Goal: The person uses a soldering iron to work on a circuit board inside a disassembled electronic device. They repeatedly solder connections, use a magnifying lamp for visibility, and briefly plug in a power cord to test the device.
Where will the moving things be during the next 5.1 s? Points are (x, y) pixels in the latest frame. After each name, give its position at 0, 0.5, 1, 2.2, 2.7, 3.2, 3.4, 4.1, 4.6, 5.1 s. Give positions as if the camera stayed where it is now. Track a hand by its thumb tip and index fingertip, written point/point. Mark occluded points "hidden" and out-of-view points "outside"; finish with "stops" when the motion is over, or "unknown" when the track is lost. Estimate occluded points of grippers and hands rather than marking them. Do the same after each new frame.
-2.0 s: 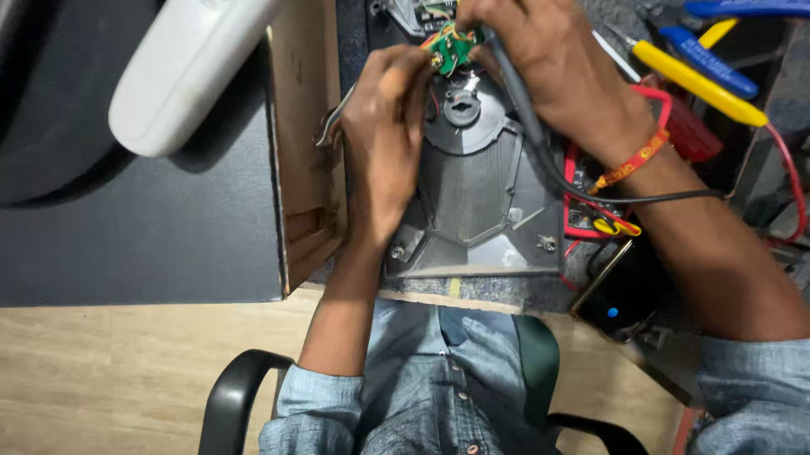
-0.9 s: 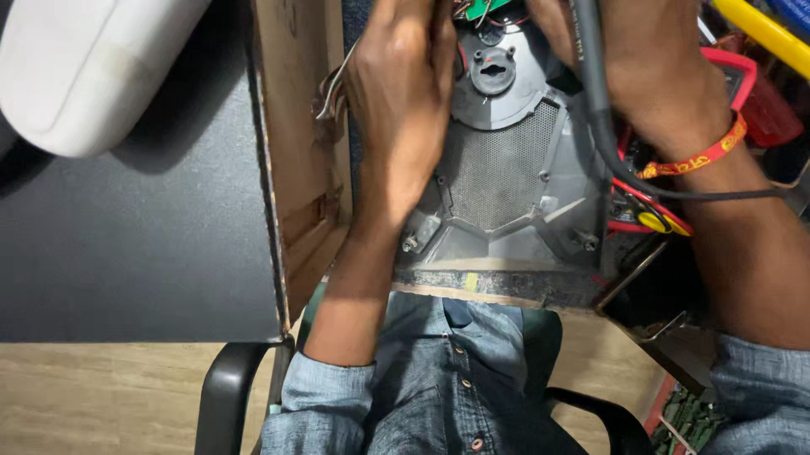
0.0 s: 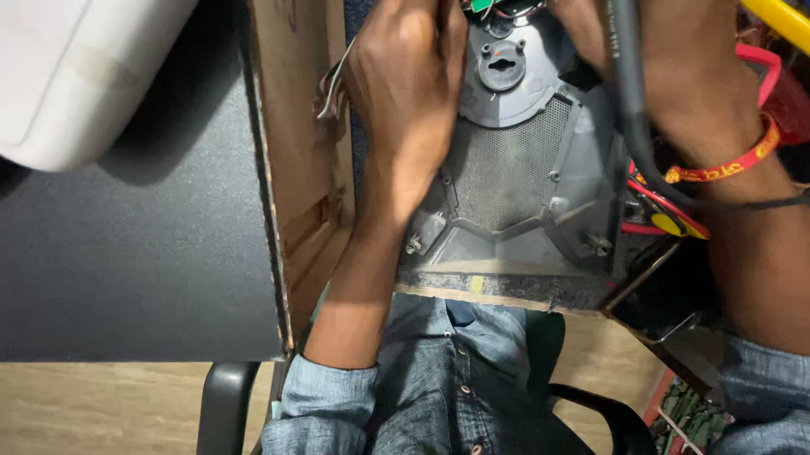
grey soldering iron: (653, 56) (688, 78) (619, 70) (629, 56) (646, 45) (638, 47) (637, 45) (644, 43) (642, 47) (655, 55)
left hand: (455, 4)/(441, 0) (455, 11)/(439, 6) (451, 6)/(437, 12) (455, 10)/(443, 26) (451, 12)/(443, 23) (453, 14)/(441, 26) (454, 14)/(442, 27) (451, 15)/(440, 34) (446, 15)/(438, 29) (452, 14)/(442, 28)

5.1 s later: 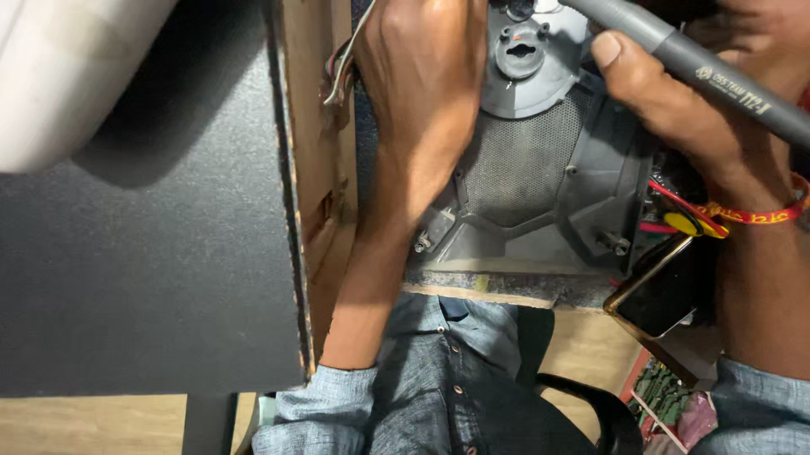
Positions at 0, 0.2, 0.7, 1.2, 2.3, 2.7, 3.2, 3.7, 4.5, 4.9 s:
grey soldering iron: (678, 53) (679, 53) (674, 58) (663, 55) (726, 47) (715, 58) (729, 63) (697, 87) (682, 86) (686, 91)
left hand: outside/(467, 2) outside/(467, 4) outside/(471, 7) outside/(475, 2) outside/(475, 6) outside outside outside (521, 4)/outside (528, 2)/outside
right hand: (614, 52)/(632, 37) (622, 55)/(642, 34) (618, 56)/(634, 33) (607, 56)/(619, 31) (656, 41)/(652, 39) (662, 60)/(659, 39) (664, 50)/(662, 27) (645, 62)/(649, 34) (636, 72)/(642, 40) (633, 76)/(640, 42)

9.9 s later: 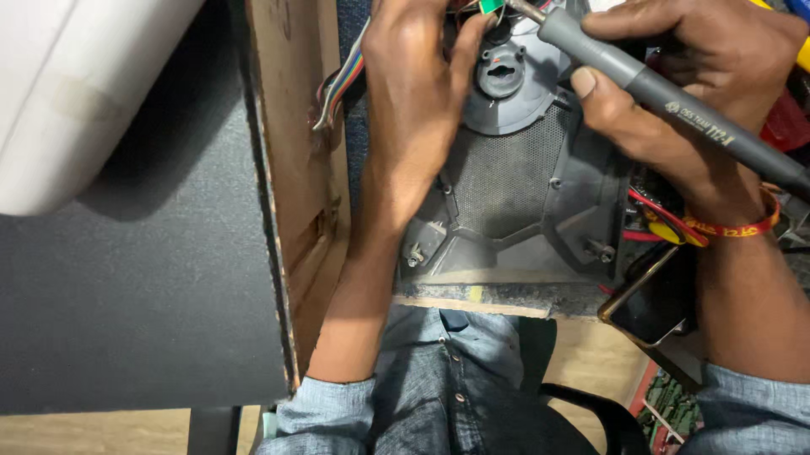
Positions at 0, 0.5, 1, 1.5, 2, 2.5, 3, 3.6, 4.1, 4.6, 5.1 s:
grey soldering iron: (648, 87) (643, 90) hidden hidden hidden outside stops
small green circuit board: (491, 4) (484, 1) outside outside outside outside outside outside outside outside outside
white handheld magnifier: (82, 76) (82, 76) (82, 76) (82, 76) (82, 76) (82, 76) hidden outside outside outside outside
left hand: (483, 13)/outside (478, 11)/outside outside outside outside outside outside outside outside outside outside
right hand: (594, 72)/(606, 29) (595, 68)/(605, 24) (744, 29)/outside outside outside outside unknown

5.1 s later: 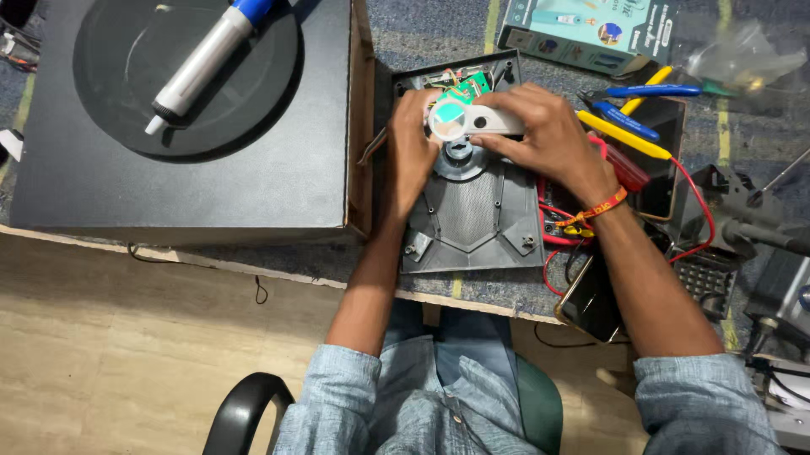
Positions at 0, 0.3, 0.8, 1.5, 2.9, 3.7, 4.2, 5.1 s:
small green circuit board: (466, 92) (465, 93) (465, 92) (461, 94) (462, 93) (457, 96) (462, 101) (428, 62)
white handheld magnifier: (485, 120) (485, 122) (485, 122) (483, 125) (485, 124) (480, 123) (482, 130) (544, 85)
left hand: (443, 124)/(440, 94) (440, 124)/(439, 95) (442, 125)/(441, 96) (440, 127)/(438, 96) (438, 132)/(440, 96) (436, 130)/(435, 95) (436, 132)/(439, 99) (418, 91)/(402, 54)
right hand: (474, 142)/(480, 104) (474, 144)/(480, 106) (476, 141)/(482, 105) (472, 146)/(478, 108) (475, 146)/(482, 108) (471, 146)/(477, 107) (474, 149)/(480, 112) (491, 111)/(506, 85)

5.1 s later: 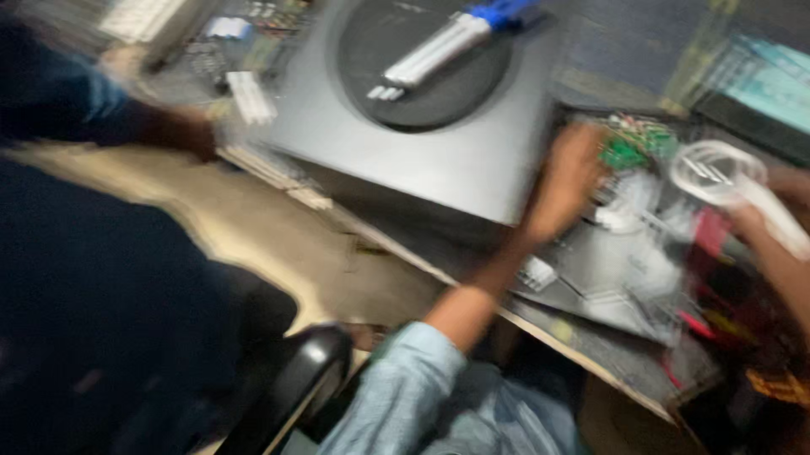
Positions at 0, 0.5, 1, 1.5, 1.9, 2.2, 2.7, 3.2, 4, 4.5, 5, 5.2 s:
grey soldering iron: hidden hidden hidden outside outside outside outside outside (669, 200) (664, 200) hidden hidden
small green circuit board: (629, 145) (601, 149) (603, 144) (661, 178) (669, 188) (669, 191) (664, 186) (630, 178) (602, 171) (599, 170) (637, 173) (630, 176)
white handheld magnifier: (757, 200) (461, 151) (441, 156) stops
left hand: (606, 167)/(605, 133) (575, 172)/(574, 137) (586, 171)/(584, 153) (632, 193)/(635, 170) (638, 205)/(641, 182) (639, 208)/(644, 184) (634, 205)/(638, 179) (603, 197)/(605, 171) (580, 191)/(580, 165) (578, 192)/(576, 165) (556, 192)/(550, 171) (560, 197)/(554, 174)
right hand: (713, 203)/(737, 185) (457, 186)/(443, 142) (585, 217)/(603, 187) outside outside outside outside outside (630, 196)/(633, 188) (625, 192)/(628, 186) (583, 199)/(589, 190) (577, 194)/(584, 185)

